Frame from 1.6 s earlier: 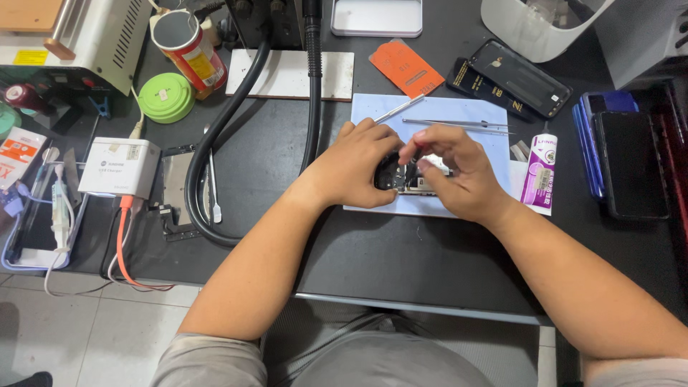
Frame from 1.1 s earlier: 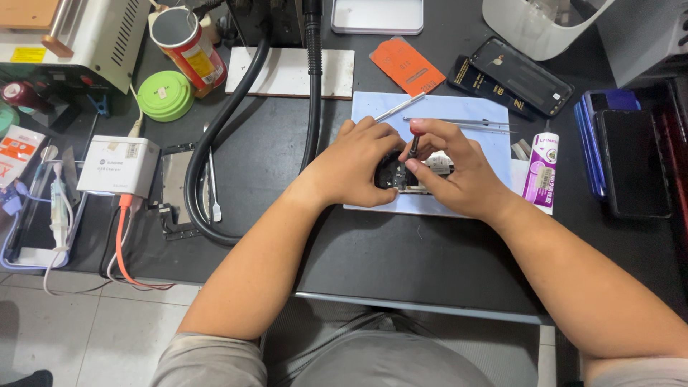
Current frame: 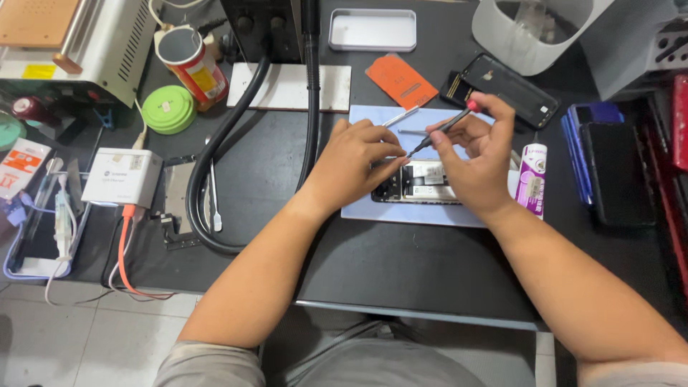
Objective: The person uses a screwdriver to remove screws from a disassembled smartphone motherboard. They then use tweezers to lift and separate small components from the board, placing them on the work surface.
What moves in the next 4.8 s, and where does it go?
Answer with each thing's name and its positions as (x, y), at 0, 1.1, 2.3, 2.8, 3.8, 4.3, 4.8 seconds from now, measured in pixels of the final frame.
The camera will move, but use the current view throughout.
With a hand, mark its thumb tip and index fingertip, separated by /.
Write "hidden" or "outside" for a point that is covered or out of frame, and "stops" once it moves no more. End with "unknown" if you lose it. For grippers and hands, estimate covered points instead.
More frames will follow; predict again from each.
red-capped precision screwdriver: (442, 129) (428, 141) (416, 143) (417, 153) (418, 163) (405, 170) (405, 169)
left hand: (404, 165)/(400, 160) (386, 216)/(382, 159) (386, 216)/(375, 165) (385, 216)/(371, 164) (383, 217)/(379, 164) (384, 217)/(386, 164) (384, 217)/(386, 159)
right hand: (435, 135)/(470, 98) (419, 152)/(449, 123) (409, 151)/(436, 125) (405, 161)/(428, 134) (406, 169)/(427, 141) (398, 180)/(410, 156) (405, 180)/(408, 153)

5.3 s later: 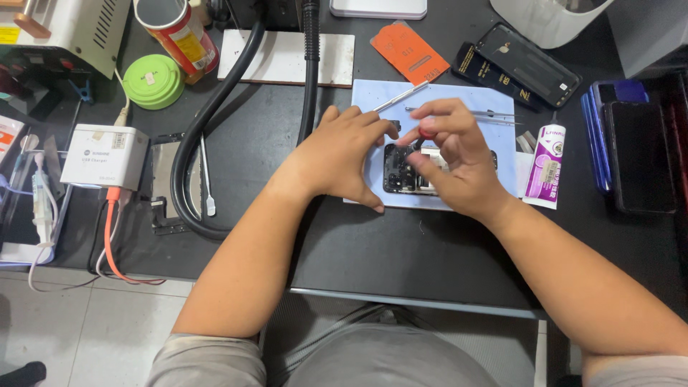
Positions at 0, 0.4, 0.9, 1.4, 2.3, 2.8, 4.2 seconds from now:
red-capped precision screwdriver: (418, 144) (419, 145) (416, 150) (421, 142) (415, 146) (415, 139) (445, 116)
left hand: (375, 212)/(393, 140) (389, 208)/(389, 143) (399, 202)/(400, 138) (396, 202)/(400, 137) (395, 200)/(398, 141) (396, 199)/(397, 145) (403, 146)/(395, 140)
right hand: (414, 161)/(427, 129) (422, 152)/(431, 124) (415, 162)/(423, 133) (424, 150)/(430, 123) (422, 153)/(428, 121) (413, 156)/(421, 114) (435, 130)/(479, 93)

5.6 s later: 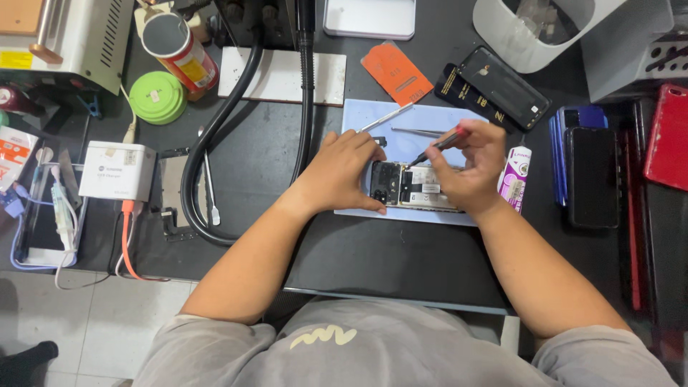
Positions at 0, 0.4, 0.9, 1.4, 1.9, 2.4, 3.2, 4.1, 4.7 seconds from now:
red-capped precision screwdriver: (437, 147) (425, 158) (421, 163) (414, 167) (416, 162) (416, 164) stops
black motherboard cover: (385, 183) (385, 183) (385, 183) (385, 183) (385, 183) (385, 183) (392, 182) (397, 183) (400, 181)
left hand: (379, 214)/(377, 164) (380, 217)/(378, 165) (380, 217)/(378, 165) (380, 215)/(380, 166) (388, 210)/(389, 166) (387, 206)/(381, 174) (403, 201)/(392, 160) (401, 199)/(392, 175) (400, 197)/(393, 169)
right hand: (429, 150)/(462, 125) (414, 162)/(436, 141) (409, 167)/(429, 145) (413, 165)/(420, 146) (411, 165)/(421, 144) (414, 165)/(424, 145) (414, 169)/(425, 148) (411, 177)/(418, 160) (412, 172)/(425, 154)

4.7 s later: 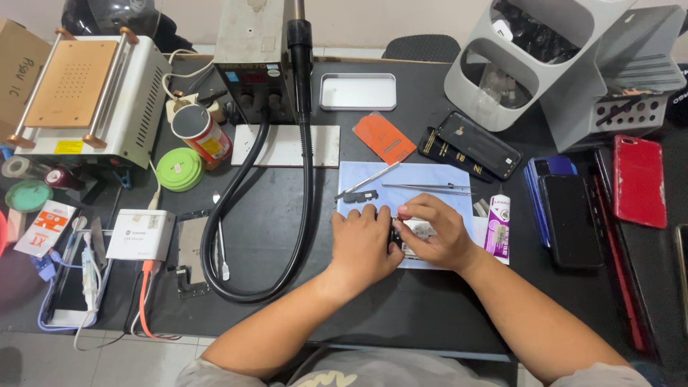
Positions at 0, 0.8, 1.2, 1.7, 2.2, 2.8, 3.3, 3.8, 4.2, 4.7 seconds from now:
red-capped precision screwdriver: (398, 220) (410, 211) (430, 191) (432, 188) (430, 189) (417, 191) (417, 190) (424, 188) stops
black motherboard cover: (392, 233) (380, 218) (371, 214) (369, 205) (368, 202) (377, 207) (378, 207) (371, 201) stops
left hand: (390, 248)/(382, 223) (383, 233)/(377, 196) (376, 225)/(375, 198) (380, 210)/(378, 194) (376, 206)/(372, 191) (384, 214)/(379, 201) (385, 213)/(379, 200) (373, 202)/(374, 187) (370, 208)/(370, 189) (369, 209)/(370, 190)
right hand: (397, 224)/(404, 208) (409, 213)/(426, 194) (435, 186)/(458, 161) (435, 184)/(457, 162) (433, 184)/(456, 163) (419, 190)/(435, 167) (420, 189)/(436, 165) (427, 185)/(448, 160) (429, 185)/(448, 164) (426, 186)/(445, 165)

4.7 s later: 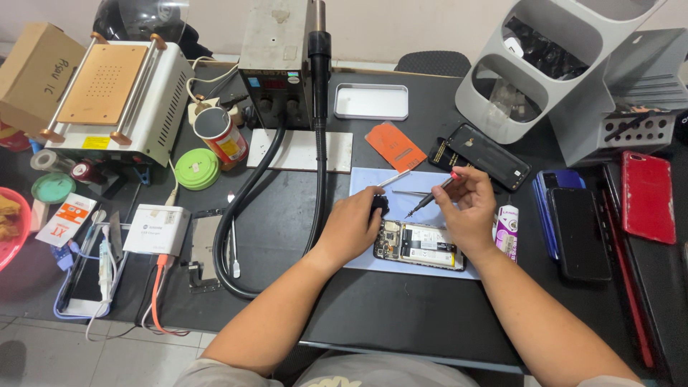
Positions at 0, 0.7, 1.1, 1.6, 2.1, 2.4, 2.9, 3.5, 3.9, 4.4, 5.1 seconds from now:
red-capped precision screwdriver: (432, 195) (432, 197) (432, 193) (434, 192) (433, 197) (432, 197) (434, 198) (450, 191) (491, 201) (490, 209) (494, 182)
black motherboard cover: (380, 205) (376, 204) (377, 206) (378, 206) (378, 205) (378, 206) (380, 208) (372, 208) (366, 207) (359, 207) (359, 207)
small phone circuit board: hidden hidden hidden hidden hidden hidden hidden hidden (461, 240) (459, 240) (449, 227)
left hand: (379, 211)/(380, 193) (378, 214)/(379, 197) (378, 214)/(378, 196) (378, 215)/(378, 195) (379, 213)/(378, 196) (378, 214)/(377, 195) (376, 213)/(377, 194) (376, 212)/(377, 194) (379, 205)/(377, 188) (425, 260)/(428, 214) (416, 258)/(414, 212)
right hand: (435, 192)/(453, 172) (435, 197)/(454, 178) (438, 196)/(449, 180) (438, 196)/(448, 182) (434, 198)/(443, 183) (433, 197)/(443, 183) (435, 198)/(443, 184) (452, 189)/(473, 176) (499, 184)/(526, 193) (489, 180)/(512, 196) (499, 183)/(524, 177)

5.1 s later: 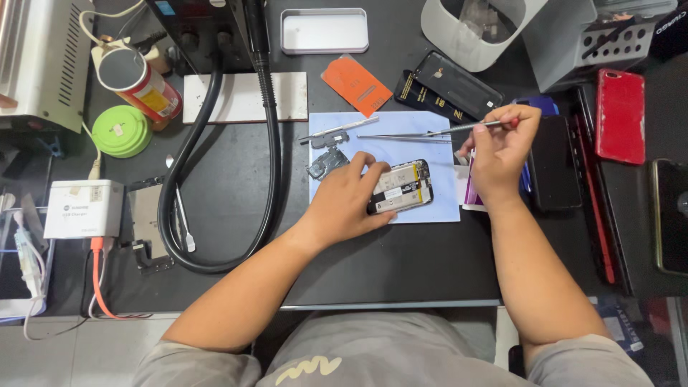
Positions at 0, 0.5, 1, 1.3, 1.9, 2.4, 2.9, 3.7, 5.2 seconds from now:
red-capped precision screwdriver: (473, 127) (408, 157) (399, 166) (398, 168) (398, 168) (398, 168) (398, 168) (398, 168) hidden
opened smartphone with exposed battery: (389, 189) (338, 154) (345, 166) (357, 185) (362, 191) (362, 196) (362, 196) (349, 148) (342, 147)
small phone circuit board: (425, 181) (380, 149) (333, 115) (362, 138) (376, 151) (376, 159) (387, 160) (391, 147) (371, 159)
left hand: (392, 218)/(386, 168) (347, 155)/(344, 140) (353, 164)/(354, 134) (371, 178)/(366, 147) (374, 187)/(375, 159) (377, 198)/(375, 164) (377, 198)/(374, 164) (329, 149)/(326, 119) (337, 145)/(323, 122)
right hand: (477, 126)/(504, 118) (417, 164)/(421, 154) (406, 175)/(405, 163) (404, 175)/(403, 157) (390, 165)/(394, 152) (388, 169)/(390, 159) (390, 162)/(393, 157) (398, 152)/(400, 146) (362, 209)/(359, 194)

